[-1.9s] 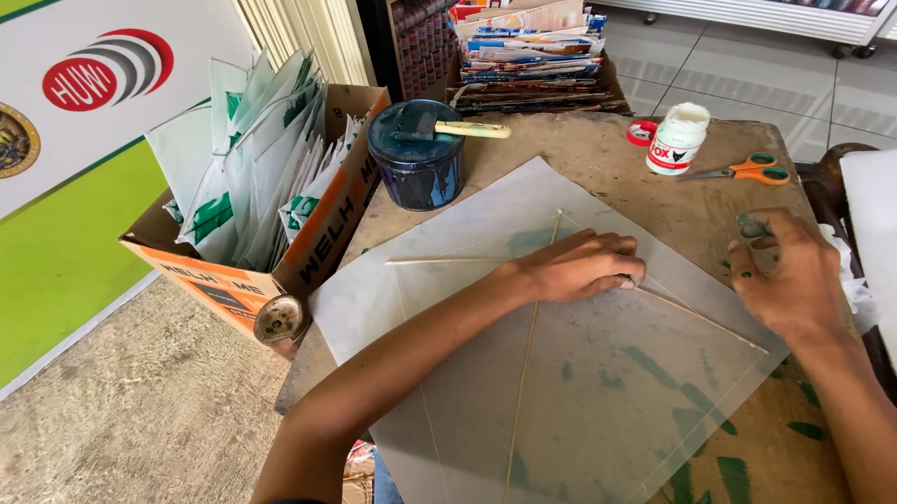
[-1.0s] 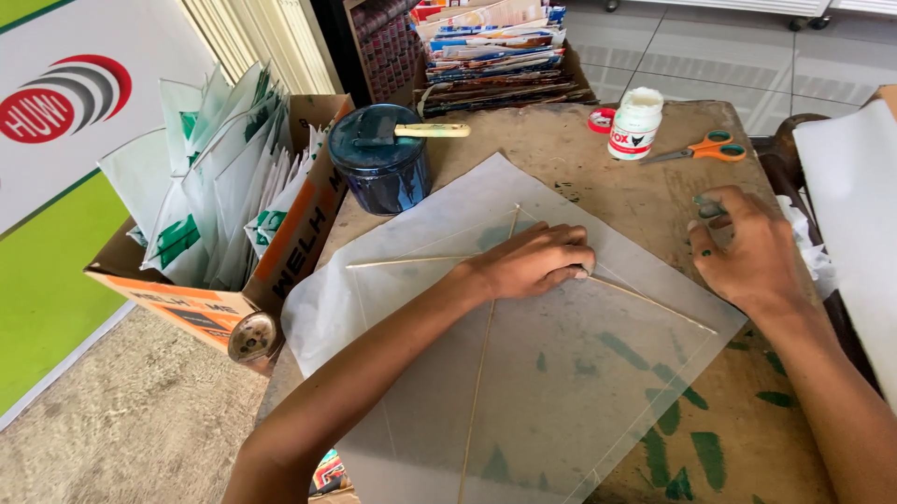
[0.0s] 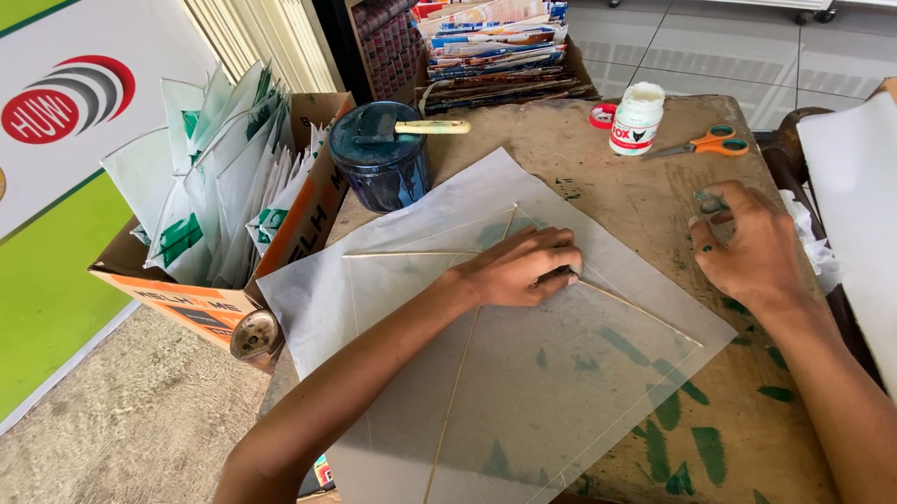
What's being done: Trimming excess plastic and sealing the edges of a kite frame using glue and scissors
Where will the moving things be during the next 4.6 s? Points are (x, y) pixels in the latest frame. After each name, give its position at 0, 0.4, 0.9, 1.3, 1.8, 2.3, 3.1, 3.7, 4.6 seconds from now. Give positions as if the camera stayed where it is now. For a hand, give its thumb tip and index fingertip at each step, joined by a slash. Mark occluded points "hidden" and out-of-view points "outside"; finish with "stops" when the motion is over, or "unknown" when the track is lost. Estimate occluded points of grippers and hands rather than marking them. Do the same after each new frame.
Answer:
left hand: (572, 277)/(566, 278) (577, 276)/(567, 271) (587, 281)/(581, 272) (595, 283)/(597, 269) (658, 340)/(677, 326) (659, 338)/(695, 314) (641, 327)/(721, 315) (645, 332)/(700, 327) (642, 335)/(717, 325)

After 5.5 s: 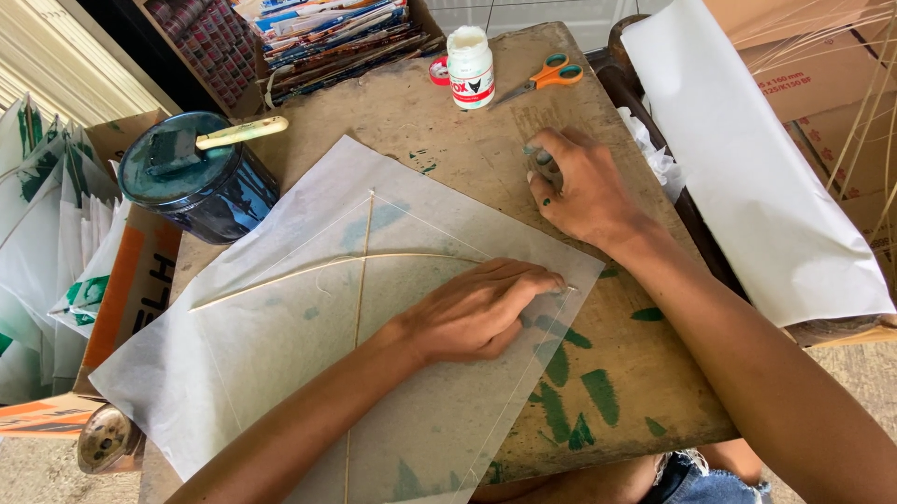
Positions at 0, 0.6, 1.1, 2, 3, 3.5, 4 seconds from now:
left hand: (509, 303)/(562, 284) (511, 306)/(551, 296) (511, 305)/(539, 304) (511, 309)/(548, 290) stops
right hand: (538, 171)/(533, 137) (537, 175)/(532, 147) (540, 176)/(532, 151) (539, 173)/(531, 144) (536, 170)/(531, 137) (534, 170)/(532, 136) (554, 120)/(542, 106)

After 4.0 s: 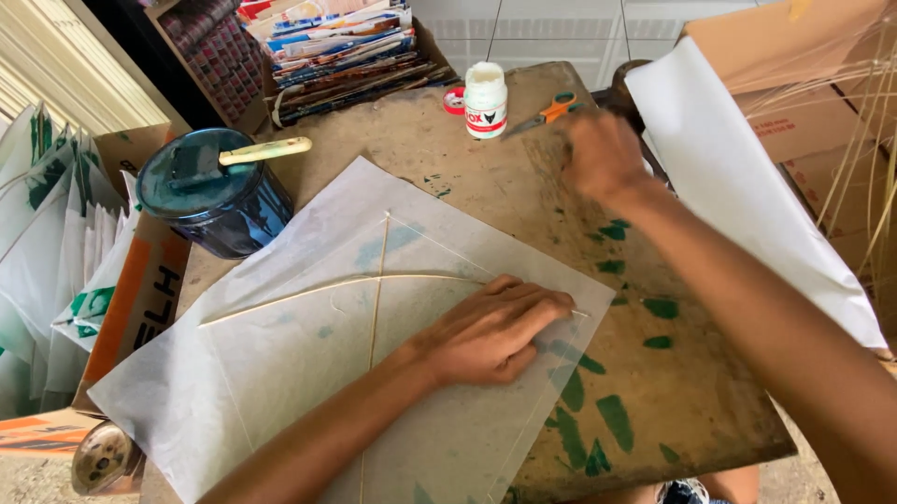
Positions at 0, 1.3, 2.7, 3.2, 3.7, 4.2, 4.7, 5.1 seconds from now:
orange-handled scissors: (547, 115) (589, 191) (669, 324) (676, 341) (678, 333) (680, 328) (672, 317) (670, 316)
left hand: (526, 333)/(572, 317) (539, 201)/(551, 184) (556, 274)/(567, 265) (566, 279)/(578, 266) (565, 281)/(577, 272) (563, 282)/(582, 275) (559, 301)/(558, 295) (541, 306)/(540, 309)
right hand: (566, 153)/(554, 140) (614, 206)/(598, 174) (684, 355)/(692, 363) (712, 380)/(716, 365) (718, 368)/(696, 360) (710, 364)/(721, 360) (693, 355)/(703, 352) (694, 356)/(694, 353)

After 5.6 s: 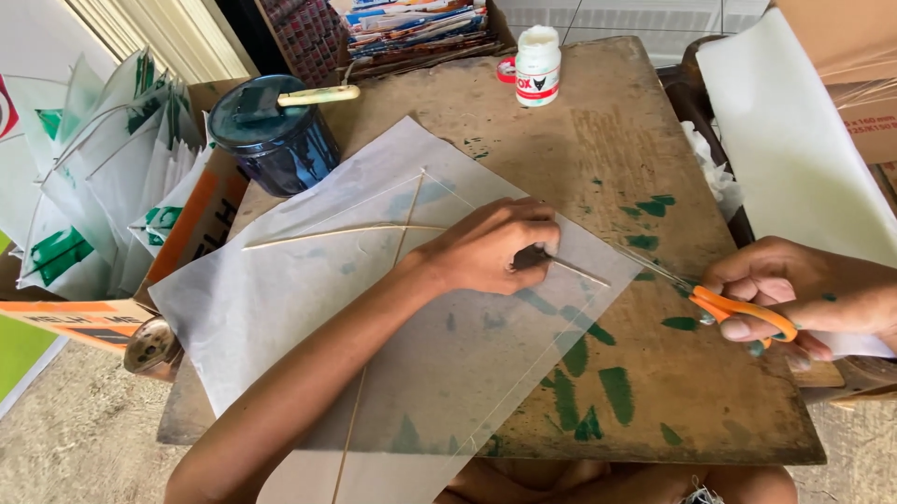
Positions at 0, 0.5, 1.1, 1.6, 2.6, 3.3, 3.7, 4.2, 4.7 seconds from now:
orange-handled scissors: (698, 294) (691, 293) (675, 270) (677, 264) (672, 215) (671, 201) (687, 213) (675, 221) (658, 216)
translucent kite sheet with bamboo frame: (380, 315) (382, 313) (382, 315) (396, 335) (399, 317) (404, 305) stops
left hand: (542, 262)/(533, 259) (527, 260)/(521, 256) (530, 257)/(521, 256) (529, 245)/(518, 246) (547, 196)/(558, 180) (553, 197)/(563, 176) (571, 191)/(562, 192) (577, 189)/(583, 190) (585, 185)/(583, 192)
right hand: (713, 334)/(712, 336) (710, 335)/(718, 335) (694, 307)/(695, 305) (695, 301)/(686, 300) (685, 240)/(711, 246) (683, 230)/(699, 235) (709, 238)/(713, 246) (696, 249)/(693, 251) (679, 244)/(698, 242)

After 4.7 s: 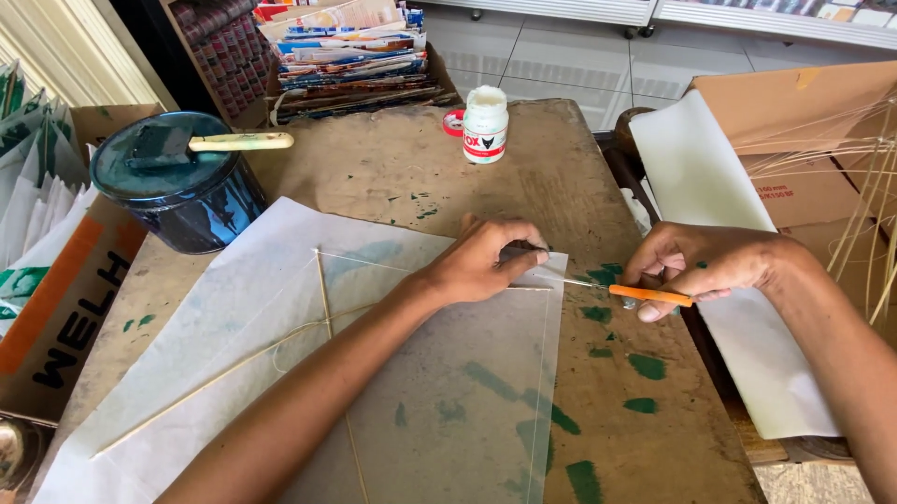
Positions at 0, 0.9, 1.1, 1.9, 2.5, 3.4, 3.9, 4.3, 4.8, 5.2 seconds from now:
orange-handled scissors: (615, 290) (609, 288) (609, 286) (611, 284) (611, 284) (606, 283) (603, 282) stops
right hand: (639, 322)/(653, 318) (633, 322)/(621, 315) (635, 319)/(620, 312) (639, 315)/(626, 309) (639, 313)/(622, 307) (630, 312)/(618, 307) (628, 311)/(626, 309) (628, 310)/(614, 305) (629, 309)/(618, 305) (624, 309)/(610, 305)

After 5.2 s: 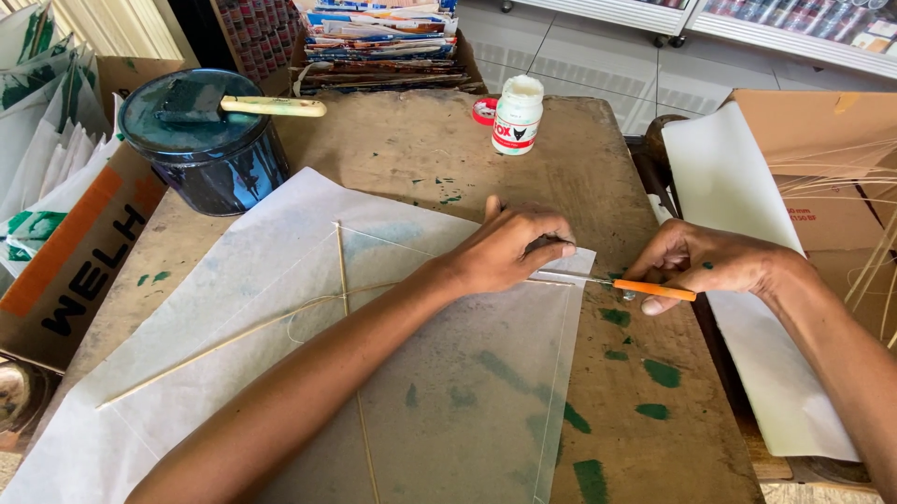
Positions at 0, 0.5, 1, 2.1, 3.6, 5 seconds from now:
orange-handled scissors: (618, 284) (616, 285) (612, 286) (606, 284) (598, 283) (585, 280)
left hand: (573, 247)/(555, 257) (573, 247)/(554, 256) (572, 246)/(557, 255) (573, 247)/(557, 257) (571, 247)/(556, 256) (543, 211)/(539, 237)
right hand: (644, 315)/(629, 309) (638, 317)/(623, 307) (637, 319)/(613, 295) (627, 317)/(609, 272) (617, 314)/(602, 269) (601, 312)/(596, 262)

